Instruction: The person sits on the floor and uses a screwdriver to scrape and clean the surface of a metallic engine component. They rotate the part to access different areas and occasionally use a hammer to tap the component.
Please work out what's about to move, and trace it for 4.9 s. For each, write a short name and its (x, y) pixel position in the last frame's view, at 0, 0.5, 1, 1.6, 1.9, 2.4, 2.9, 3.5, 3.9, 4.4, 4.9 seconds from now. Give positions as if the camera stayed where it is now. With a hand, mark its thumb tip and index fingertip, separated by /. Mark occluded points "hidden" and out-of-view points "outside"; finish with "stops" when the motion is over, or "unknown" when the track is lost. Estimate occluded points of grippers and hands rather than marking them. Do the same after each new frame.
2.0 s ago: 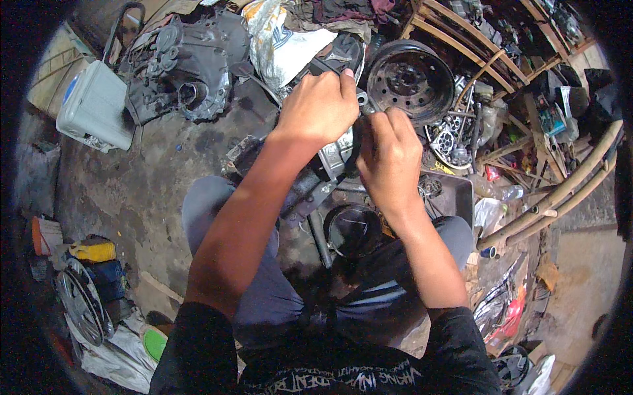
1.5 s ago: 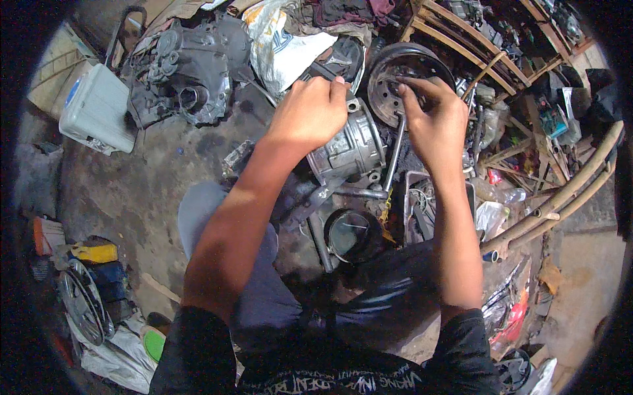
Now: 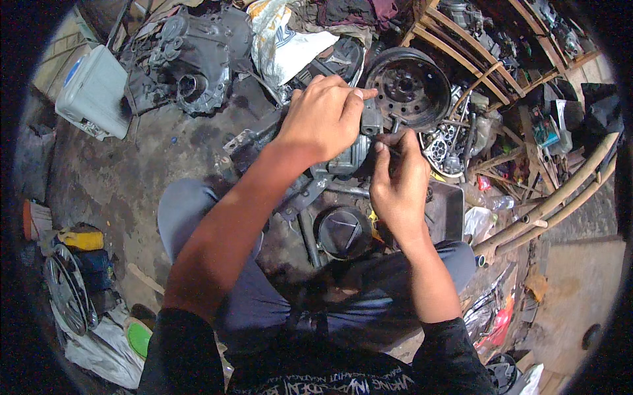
metal engine component with bracket: (350, 153) (353, 155) (353, 153) (352, 153) (348, 158) (350, 159) (374, 156) (366, 159) (362, 160) (359, 154) (350, 145)
thin screwdriver: (380, 141) (386, 138) (410, 136) (381, 139) (368, 147) (370, 150) (403, 149) (396, 150) (382, 149) (381, 139) (378, 129)
left hand: (358, 93)/(368, 96) (359, 96)/(369, 98) (356, 93)/(366, 95) (358, 93)/(367, 94) (360, 98)/(368, 97) (362, 100)/(370, 97) (368, 110)/(379, 101) (365, 115)/(377, 98) (365, 114)/(377, 97) (364, 103)/(370, 89) (350, 89)/(354, 81)
right hand: (381, 147)/(387, 146) (383, 141)/(390, 139) (407, 139)/(407, 140) (386, 153)/(388, 147) (380, 166)/(377, 156) (371, 169)/(376, 162) (406, 156)/(408, 148) (397, 158)/(402, 152) (382, 166)/(386, 156) (376, 150)/(385, 149) (373, 140)/(380, 137)

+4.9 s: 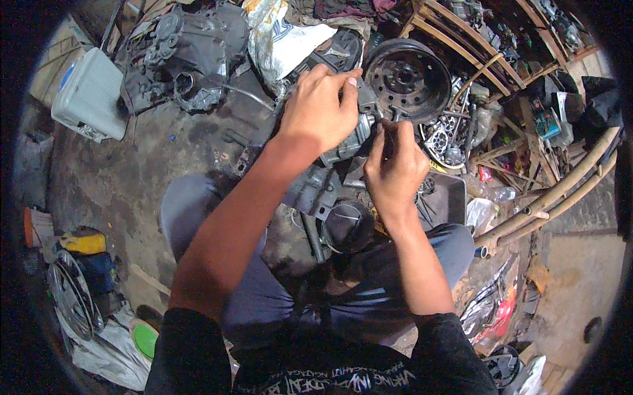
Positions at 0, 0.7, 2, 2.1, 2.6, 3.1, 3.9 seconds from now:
thin screwdriver: (380, 122) (375, 122) (411, 117) (415, 116) (389, 120) (388, 122) (370, 115)
right hand: (375, 133)/(382, 130) (376, 130)/(382, 126) (414, 118)/(413, 118) (415, 119)/(414, 116) (388, 129)/(392, 124) (393, 127)/(393, 122) (370, 136)/(375, 116)

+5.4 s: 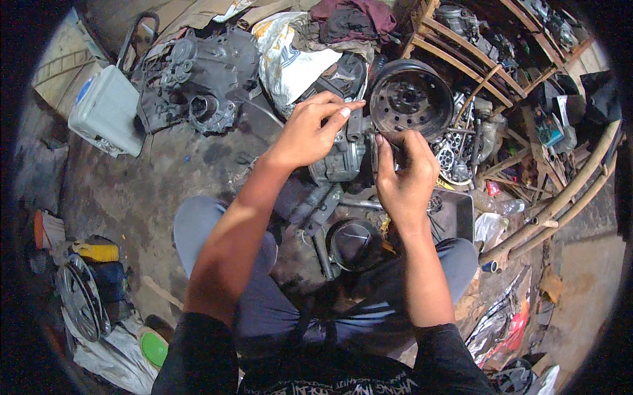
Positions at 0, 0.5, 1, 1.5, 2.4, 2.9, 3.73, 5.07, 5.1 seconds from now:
metal engine component with bracket: (341, 158) (341, 155) (339, 155) (339, 148) (348, 145) (350, 143) (357, 139) stops
thin screwdriver: (380, 135) (380, 134) (371, 140) (366, 127) (388, 95) (380, 105) (378, 97) (405, 109) (405, 110)
left hand: (347, 111)/(360, 103) (347, 105)/(358, 100) (353, 100)/(364, 99) (356, 92)/(362, 97) (349, 87)/(355, 94) stops
right hand: (381, 143)/(389, 143) (378, 140)/(386, 143) (372, 147)/(380, 149) (365, 135)/(376, 135) (390, 103)/(399, 99) (383, 113)/(385, 99) (381, 110)/(381, 95) (403, 113)/(406, 109) (404, 114)/(407, 109)

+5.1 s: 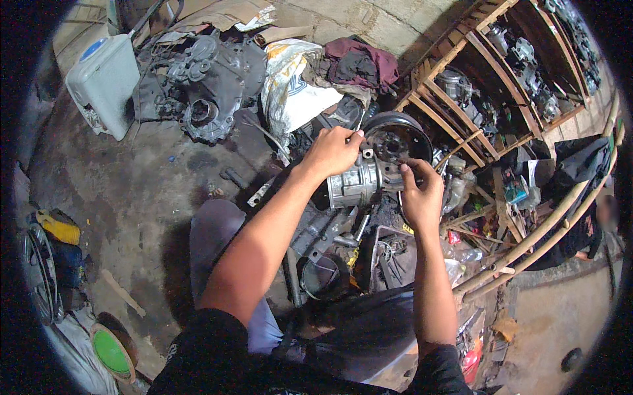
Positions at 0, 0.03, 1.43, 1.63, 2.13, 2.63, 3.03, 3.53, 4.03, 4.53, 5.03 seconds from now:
metal engine component with bracket: (354, 183) (355, 183) (350, 189) (354, 192) (369, 204) (354, 191) stops
thin screwdriver: (403, 164) (403, 164) (390, 161) (393, 184) (399, 202) (383, 212) (376, 204) (379, 195) (366, 200) (367, 206) (365, 207)
left hand: (360, 134)/(360, 140) (360, 134)/(360, 140) (359, 138)/(358, 143) (363, 142)/(360, 145) (386, 174)/(385, 162) (356, 213)/(376, 162) (345, 213)/(374, 166) (339, 208)/(365, 158) (334, 207)/(355, 157) (341, 212)/(358, 160) (343, 209)/(362, 159)
right hand: (401, 167)/(403, 164) (402, 168)/(404, 164) (393, 166)/(395, 164) (394, 190)/(394, 182) (401, 206)/(401, 201) (382, 217)/(387, 211) (366, 219)/(380, 210) (375, 206)/(381, 200) (364, 208)/(364, 211) (364, 216)/(366, 218) (365, 218)/(368, 219)

